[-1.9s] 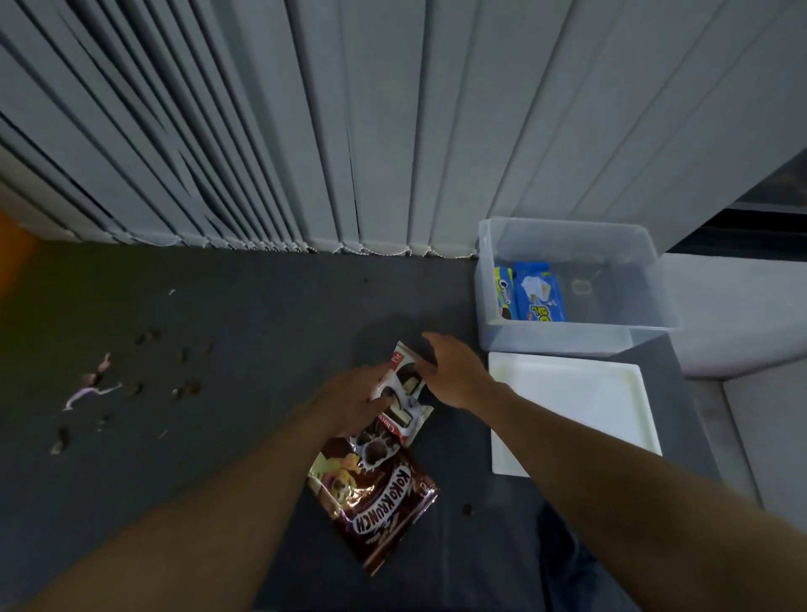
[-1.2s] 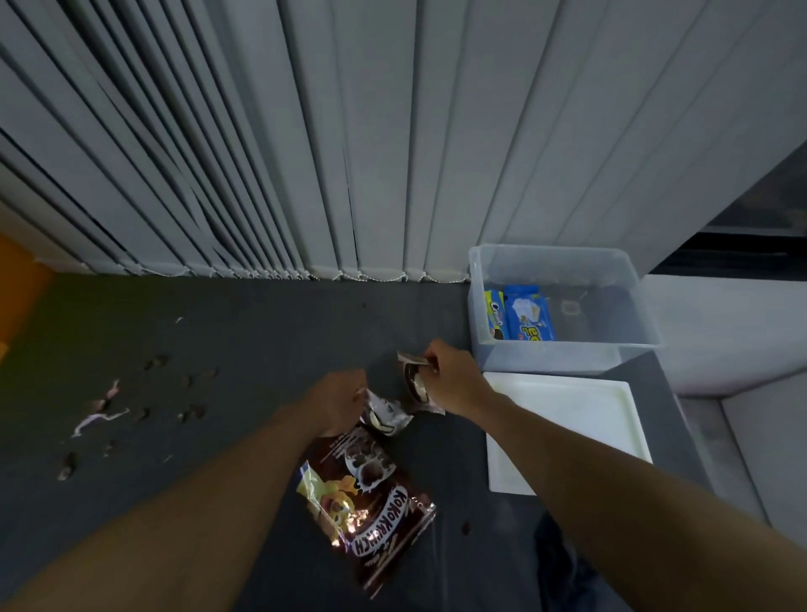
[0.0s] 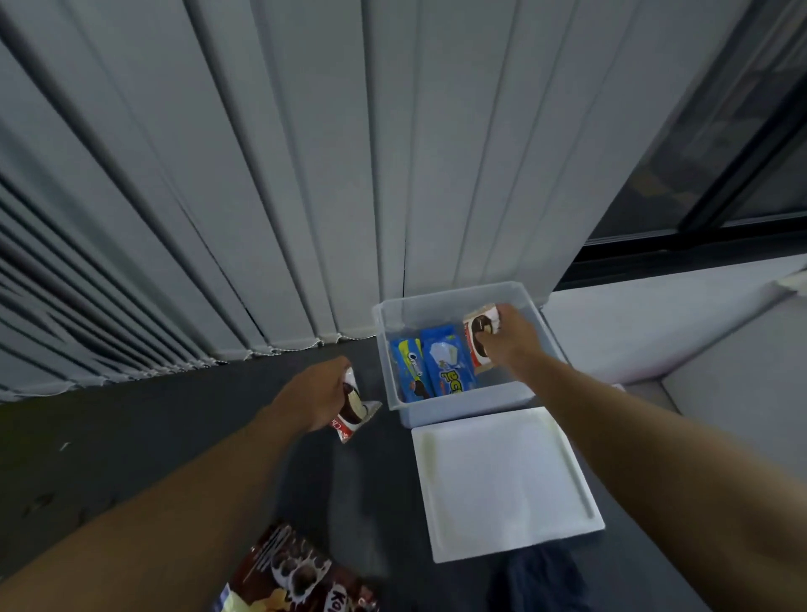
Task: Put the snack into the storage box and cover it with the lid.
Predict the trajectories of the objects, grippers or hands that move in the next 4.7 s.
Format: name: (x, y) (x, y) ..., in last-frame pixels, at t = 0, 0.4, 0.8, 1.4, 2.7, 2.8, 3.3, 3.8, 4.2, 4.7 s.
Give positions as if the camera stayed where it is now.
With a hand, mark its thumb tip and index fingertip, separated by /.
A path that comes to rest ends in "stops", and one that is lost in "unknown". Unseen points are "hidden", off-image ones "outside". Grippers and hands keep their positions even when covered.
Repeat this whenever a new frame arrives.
red and white choco pie packet: (353, 409) (357, 401) (355, 402) (344, 374) (499, 375) stops
left hand: (335, 376)/(347, 382) (340, 373)/(350, 379) (341, 378)/(348, 384) (329, 340)/(338, 348) (480, 366)/(481, 358) (483, 370)/(479, 343) (489, 372)/(477, 334) (458, 341)/(458, 314) (401, 346)/(399, 312) (309, 423)/(305, 378)
right hand: (479, 331)/(489, 318) (479, 341)/(491, 315) (481, 347)/(482, 322) (487, 326)/(491, 309) (523, 310)/(529, 292) (521, 310)/(528, 293) (519, 310)/(529, 290) (507, 317)/(527, 294) (465, 329)/(483, 305) (374, 407)/(392, 371)

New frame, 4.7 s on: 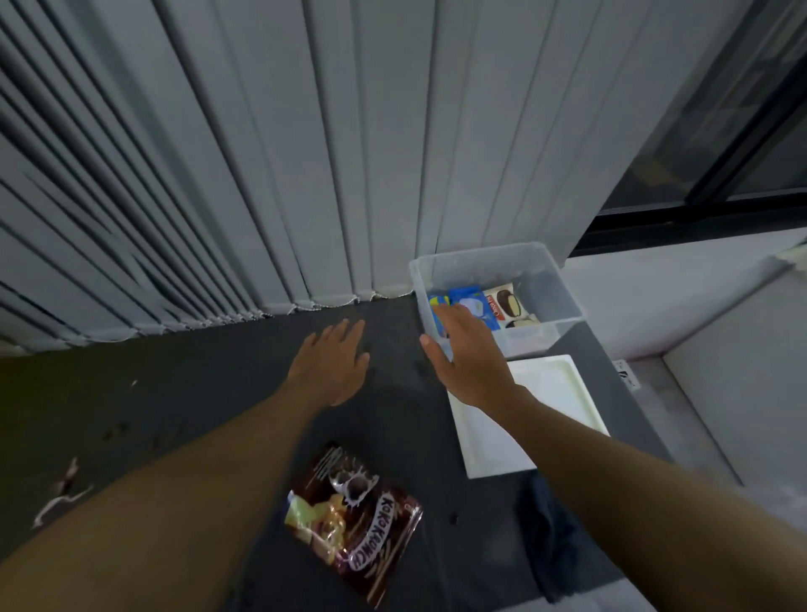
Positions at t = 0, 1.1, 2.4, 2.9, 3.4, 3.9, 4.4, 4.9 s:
brown Koko Krunch bag: (353, 520) (376, 476) (479, 293) (467, 322) (466, 321) (477, 315) stops
left hand: (365, 351)/(358, 316) (331, 450)/(332, 414) (432, 290)/(414, 265) (441, 295)/(422, 265) (445, 294)/(424, 263) (458, 319)/(441, 284) (488, 380)/(480, 339) (479, 421)/(464, 389)
right hand: (424, 335)/(437, 308) (411, 487)/(424, 473) (509, 273)/(500, 273) (459, 315)/(482, 275) (459, 309)/(472, 277) (498, 310)/(505, 284) (543, 368)/(557, 339) (557, 408)/(576, 385)

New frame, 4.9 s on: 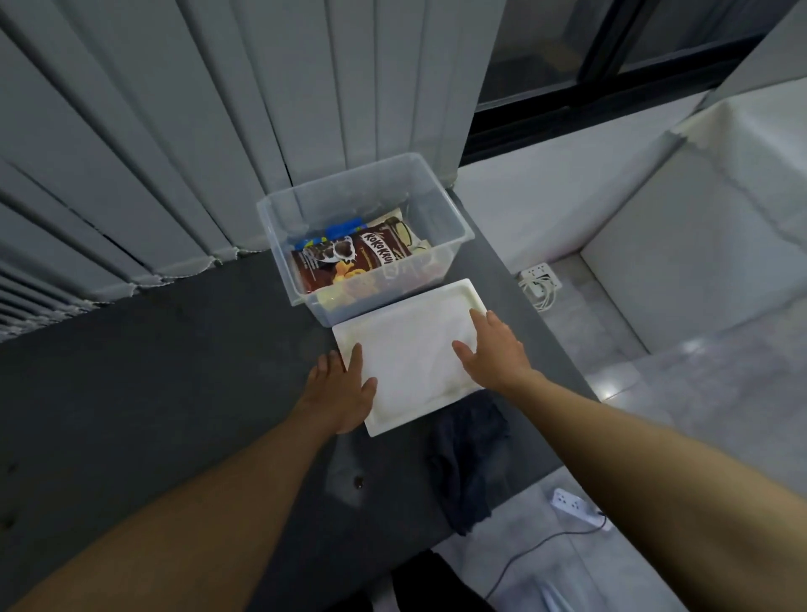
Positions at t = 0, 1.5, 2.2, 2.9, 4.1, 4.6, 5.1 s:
white box lid: (416, 355) (410, 310) (374, 247) (361, 222) stops
left hand: (373, 375)/(355, 342) (340, 337)/(313, 286) (296, 275)/(280, 238) (290, 252)/(275, 225) (338, 217)/(292, 181) (336, 213)/(307, 183) (334, 213)/(309, 183)
right hand: (456, 341)/(475, 311) (504, 305)/(497, 274) (463, 223)/(452, 220) (443, 193)/(437, 182) (370, 189)/(400, 156) (362, 193)/(387, 156) (358, 196)/(384, 158)

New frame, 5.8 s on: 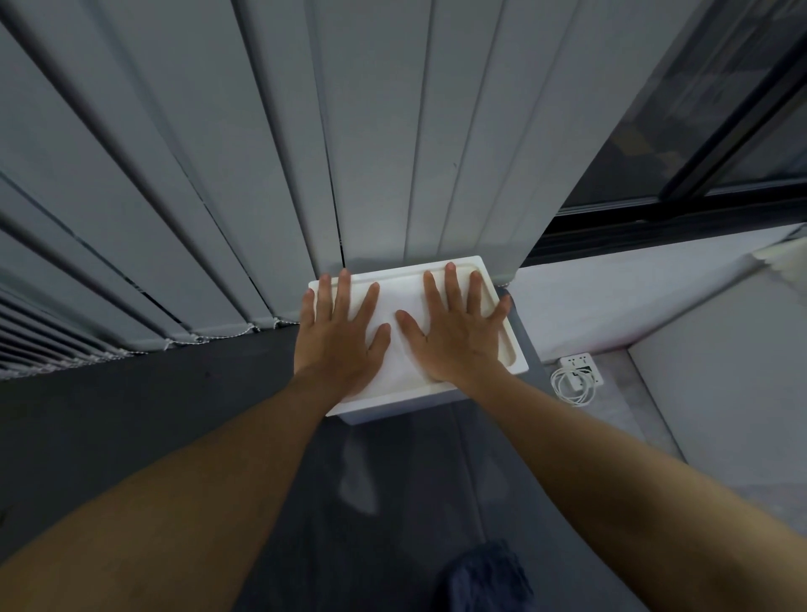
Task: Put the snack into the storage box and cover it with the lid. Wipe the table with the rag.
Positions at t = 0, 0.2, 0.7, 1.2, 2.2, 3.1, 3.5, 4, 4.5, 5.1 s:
dark blue rag: (487, 579) (487, 579) (487, 579) (487, 579) (487, 579) (393, 555) (192, 527) (68, 568) outside hidden
left hand: (384, 323)/(369, 281) (385, 321)/(368, 281) (384, 324)/(369, 281) (302, 355)/(287, 304) (277, 563)/(274, 490) outside/(235, 551) outside/(25, 588) outside outside outside
right hand: (404, 311)/(434, 271) (404, 311)/(434, 270) (404, 313)/(433, 268) (355, 322)/(383, 277) (359, 530)/(392, 475) (381, 578)/(377, 531) (175, 550)/(171, 509) outside/(71, 564) outside outside

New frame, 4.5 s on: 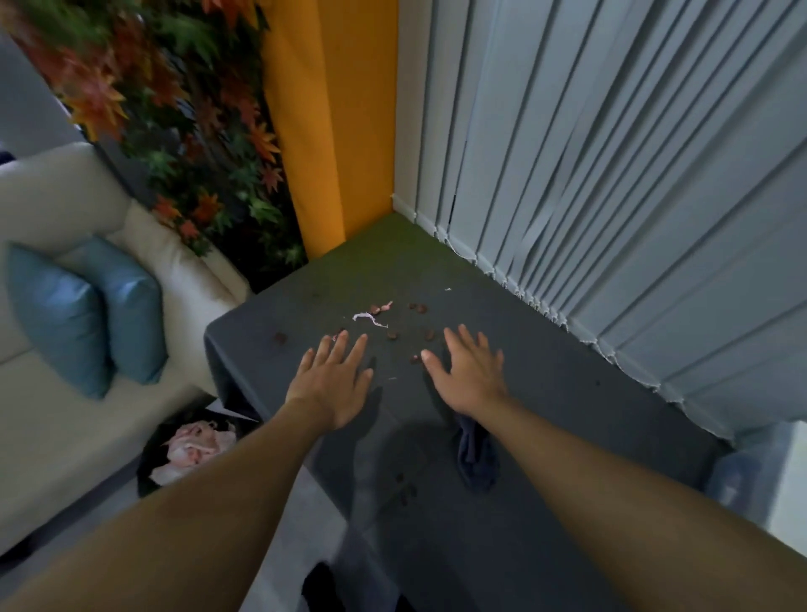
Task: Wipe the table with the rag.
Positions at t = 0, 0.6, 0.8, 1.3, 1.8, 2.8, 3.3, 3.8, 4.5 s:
trash bin with black liner: (189, 452) (189, 452) (189, 452) (189, 452) (189, 452) (186, 448) (154, 449) (92, 415) (37, 355)
left hand: (369, 366)/(363, 330) (188, 344)/(182, 311) (126, 350)/(121, 318) (44, 344)/(32, 319) (74, 373)/(65, 360) (168, 471)/(155, 456) (131, 476)/(108, 461) (61, 447)/(30, 432) outside
right hand: (425, 349)/(447, 327) (239, 313)/(268, 281) (176, 317)/(205, 284) (97, 313)/(118, 283) (117, 358)/(135, 334) (211, 445)/(219, 431) (190, 445)/(191, 417) (140, 404)/(146, 374) (108, 344)/(118, 307)

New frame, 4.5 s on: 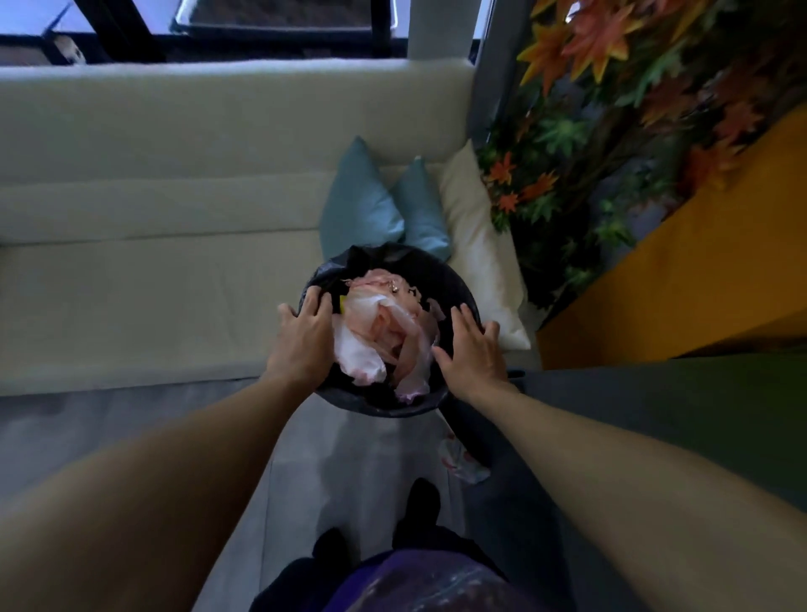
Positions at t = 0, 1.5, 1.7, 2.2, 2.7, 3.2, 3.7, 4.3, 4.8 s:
dark blue rag: hidden outside outside outside outside outside outside outside (748, 608)
trash bin with black liner: (386, 331) (443, 510) (445, 514) (417, 530) (465, 534) (478, 540) (477, 540) (475, 536) (471, 536)
left hand: (320, 332)/(326, 295) (379, 505)/(405, 467) (391, 524)/(406, 474) (375, 533)/(397, 481) (439, 556)/(449, 496) (476, 560)/(485, 505) (492, 556)/(496, 508) (496, 540)/(500, 495) (495, 534)/(498, 489)
right hand: (436, 344)/(458, 305) (503, 602)/(547, 567) (522, 607)/(568, 578) outside outside outside outside outside outside

